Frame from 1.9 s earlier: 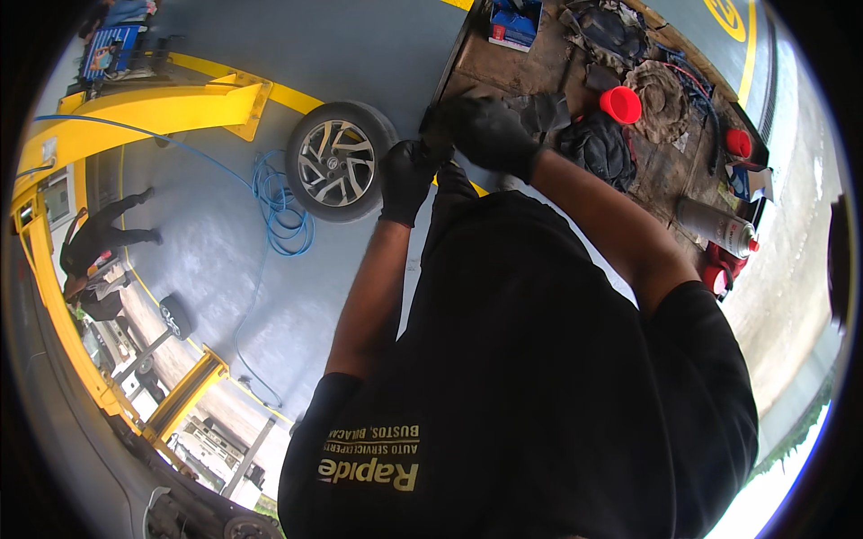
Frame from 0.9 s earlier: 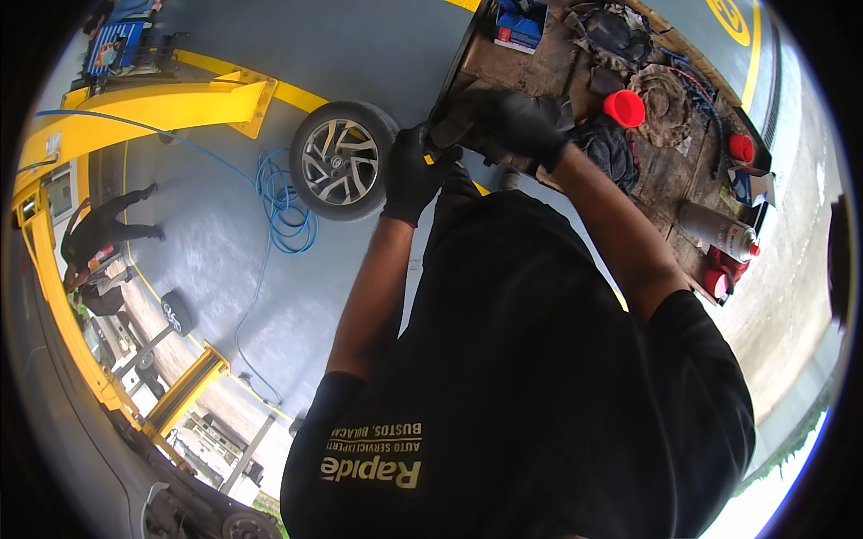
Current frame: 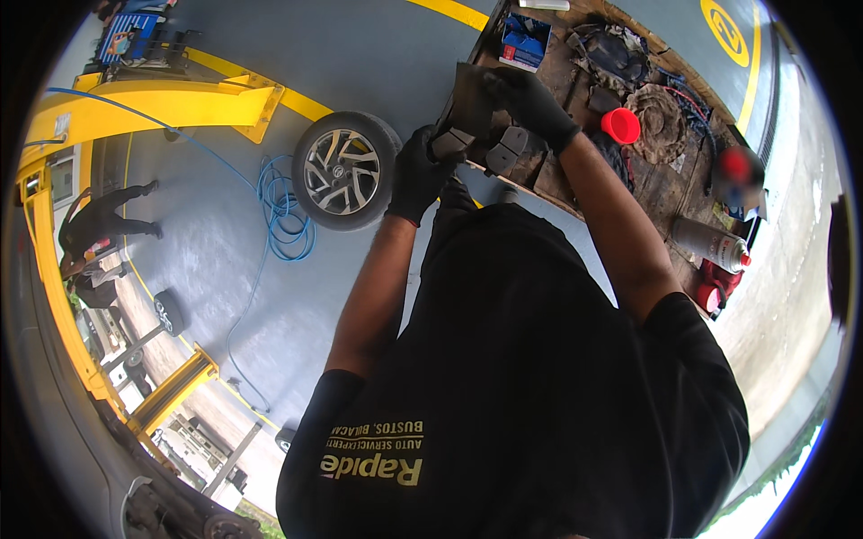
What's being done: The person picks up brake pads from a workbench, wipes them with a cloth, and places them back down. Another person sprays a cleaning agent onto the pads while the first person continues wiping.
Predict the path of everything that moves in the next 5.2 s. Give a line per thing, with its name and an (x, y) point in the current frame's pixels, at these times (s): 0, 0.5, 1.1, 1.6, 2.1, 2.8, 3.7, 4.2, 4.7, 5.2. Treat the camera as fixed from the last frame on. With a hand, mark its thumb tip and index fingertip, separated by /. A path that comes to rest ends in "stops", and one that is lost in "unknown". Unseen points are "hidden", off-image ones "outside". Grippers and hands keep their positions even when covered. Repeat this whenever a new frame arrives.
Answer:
light grey brake pad: (450, 141) (451, 141) (447, 103) (463, 98) hidden hidden (472, 100) stops
dark sandpaper sheet: (472, 100) (468, 127) (487, 123) (485, 114) hidden hidden (497, 114) (491, 125) stops
left hand: (464, 157)/(439, 130) (465, 157)/(448, 136) (442, 110)/(445, 85) (465, 105)/(475, 85) (499, 108)/(506, 104) (503, 108)/(511, 97) (475, 110)/(484, 92) (473, 110)/(484, 86) (484, 114)/(488, 91) (482, 114)/(484, 89)
right hand: (486, 85)/(480, 84) (463, 119)/(462, 112) (488, 104)/(494, 81) (478, 100)/(519, 79) (508, 96)/(509, 92) (524, 94)/(535, 76) (481, 108)/(505, 81) (487, 114)/(515, 88) stops

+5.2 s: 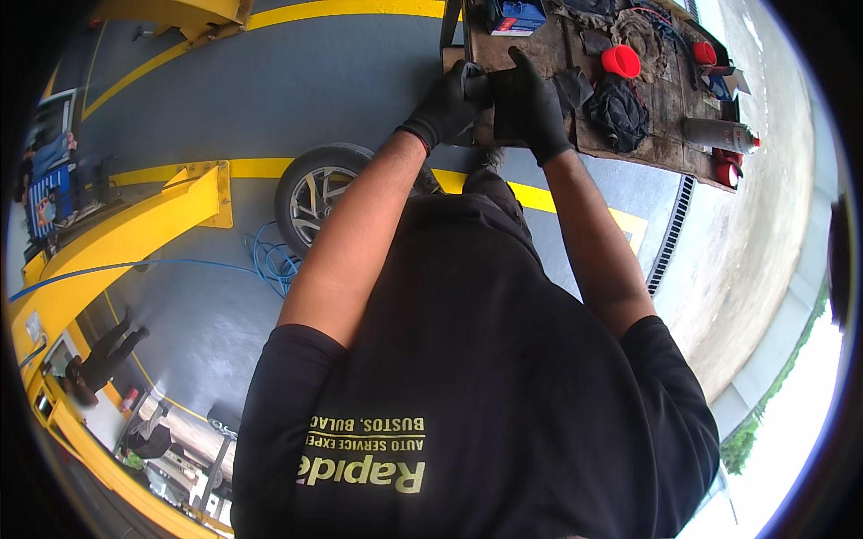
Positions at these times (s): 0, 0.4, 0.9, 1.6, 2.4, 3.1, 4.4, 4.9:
dark sandpaper sheet: (507, 104) (503, 85) (503, 96) (501, 91) (536, 94) (508, 95) (507, 110) (502, 88)
right hand: (496, 88)/(509, 53) (496, 70)/(508, 33) (492, 84)/(501, 48) (489, 75)/(500, 38) (526, 86)/(542, 50) (491, 77)/(501, 52) (504, 95)/(510, 70) (493, 78)/(506, 46)

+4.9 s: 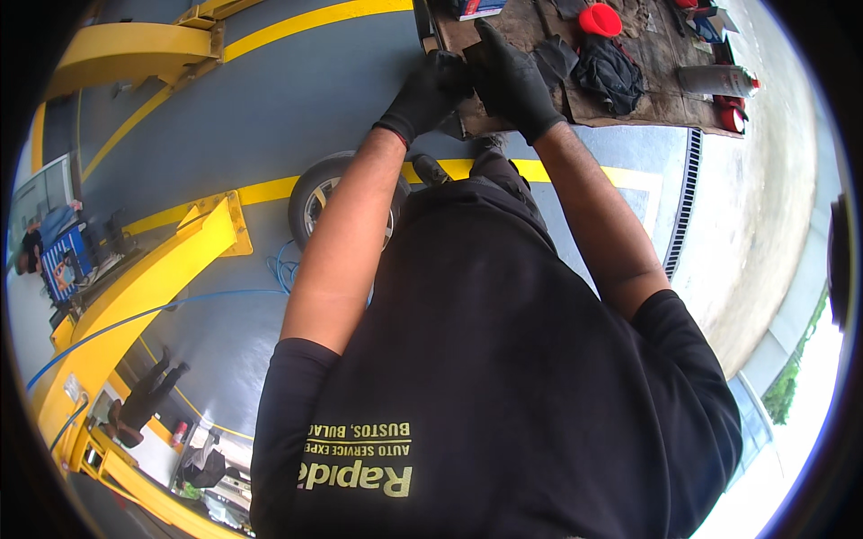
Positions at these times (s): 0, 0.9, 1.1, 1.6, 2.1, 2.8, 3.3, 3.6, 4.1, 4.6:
light grey brake pad: (461, 71) hidden hidden (472, 72) (459, 72) (438, 75) (442, 75) (444, 77) (448, 79) (452, 81)
dark sandpaper sheet: (483, 73) (462, 81) (498, 91) (601, 134) (626, 128) (620, 70) (485, 89) (482, 90) (479, 92) (475, 94)
left hand: (474, 90)/(465, 61) (469, 81)/(474, 69) (481, 88)/(483, 71) (462, 96)/(432, 61) (427, 77)/(426, 75) (405, 75)/(395, 76) (456, 90)/(439, 73) (470, 84)/(455, 77) (454, 77)/(457, 84) (470, 85)/(449, 78)
right hand: (471, 65)/(476, 30) (447, 67)/(459, 27) (470, 72)/(471, 41) (601, 117)/(617, 94) (625, 117)/(639, 96) (618, 68)/(616, 47) (485, 71)/(470, 57) (485, 88)/(475, 79) (467, 93)/(463, 82) (469, 90)/(470, 72)

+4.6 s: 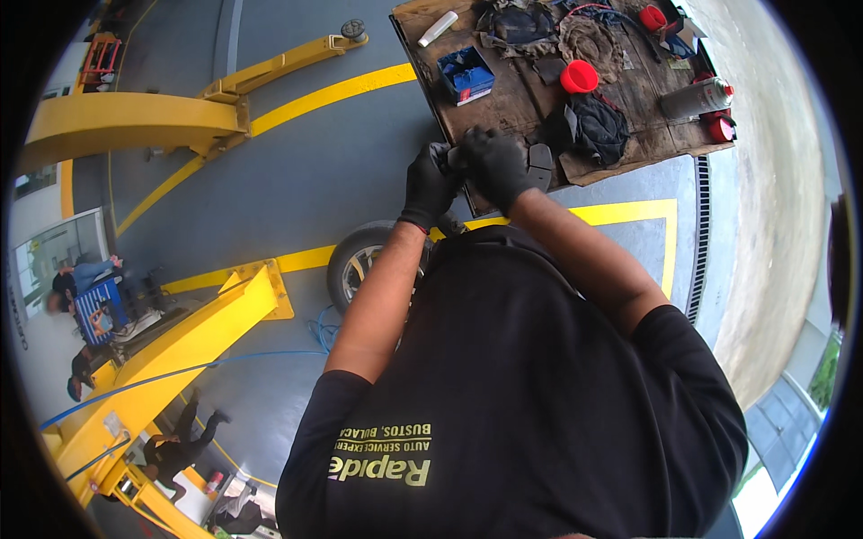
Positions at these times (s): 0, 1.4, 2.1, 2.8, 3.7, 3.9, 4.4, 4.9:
light grey brake pad: (452, 158) (460, 135) stops
dark grey brake pad: (539, 167) (533, 176) (516, 207) (511, 206) (511, 183) (509, 179) (508, 188) (515, 214)
dark sandpaper sheet: (475, 164) (566, 146) (541, 166) (517, 186) (518, 155) (521, 152) (520, 124) (506, 152)
left hand: (467, 158)/(449, 153) (529, 192)/(517, 194) (529, 194)/(500, 195) (525, 199)/(502, 201) (522, 192)/(495, 196) (514, 191)/(506, 200) (509, 203)/(510, 209) (500, 191)/(510, 193)
right hand: (469, 161)/(467, 145) (577, 139)/(560, 131) (520, 179)/(508, 180) (520, 193)/(507, 195) (531, 155)/(517, 152) (538, 145)/(518, 145) (522, 137)/(505, 128) (517, 188)/(495, 194)

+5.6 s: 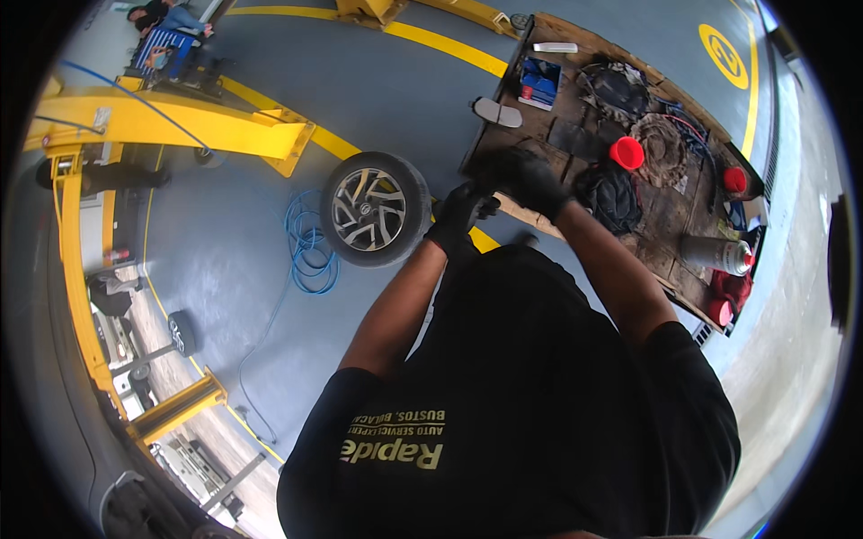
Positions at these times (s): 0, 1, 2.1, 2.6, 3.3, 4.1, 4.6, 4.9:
dark grey brake pad: (483, 197) (487, 188) hidden (477, 175) (482, 174) (484, 174) (479, 173) (502, 167)
dark sandpaper sheet: (483, 168) (496, 163) (514, 169) (517, 173) (516, 163) (518, 167) (497, 159) (601, 150)
left hand: (488, 184)/(495, 188) (485, 182)/(490, 187) (488, 194)/(484, 188) (486, 183)/(485, 176) (485, 186)/(480, 179) (485, 189)/(481, 182) (482, 192)/(478, 178) (495, 187)/(482, 162)
right hand: (499, 181)/(482, 169) (500, 183)/(495, 170) (497, 182)/(495, 163) (491, 181)/(496, 167) (494, 180)/(496, 165) (498, 181)/(501, 160) (502, 162)/(501, 150) (607, 153)/(602, 132)

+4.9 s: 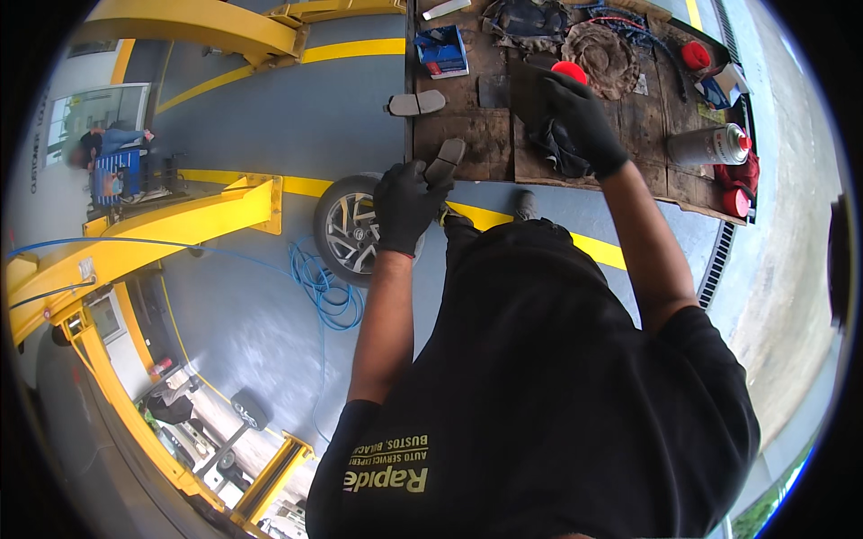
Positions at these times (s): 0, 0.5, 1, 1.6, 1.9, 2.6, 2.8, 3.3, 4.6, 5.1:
dark grey brake pad: (445, 160) (451, 159) (448, 161) (432, 172) hidden hidden hidden (442, 172) (441, 184) (440, 192)
dark sandpaper sheet: (533, 94) (568, 145) (565, 148) (440, 149) (437, 160) (427, 157) (427, 153) (437, 138) (438, 165) (445, 169)
left hand: (447, 183)/(424, 165) (450, 173)/(443, 149) (431, 161)/(422, 138) (456, 178)/(437, 176) (459, 174)/(437, 170) (455, 187)/(413, 187) (458, 186)/(413, 185) (465, 189)/(420, 181) (456, 179)/(436, 172) (461, 188)/(438, 183)
right hand: (540, 95)/(526, 75) (580, 143)/(577, 127) (570, 145)/(569, 131) (445, 174)/(426, 163) (448, 173)/(428, 165) (438, 176)/(422, 170) (433, 174)/(415, 168) (445, 123)/(433, 125) (439, 180)/(426, 173) (432, 185)/(424, 174)

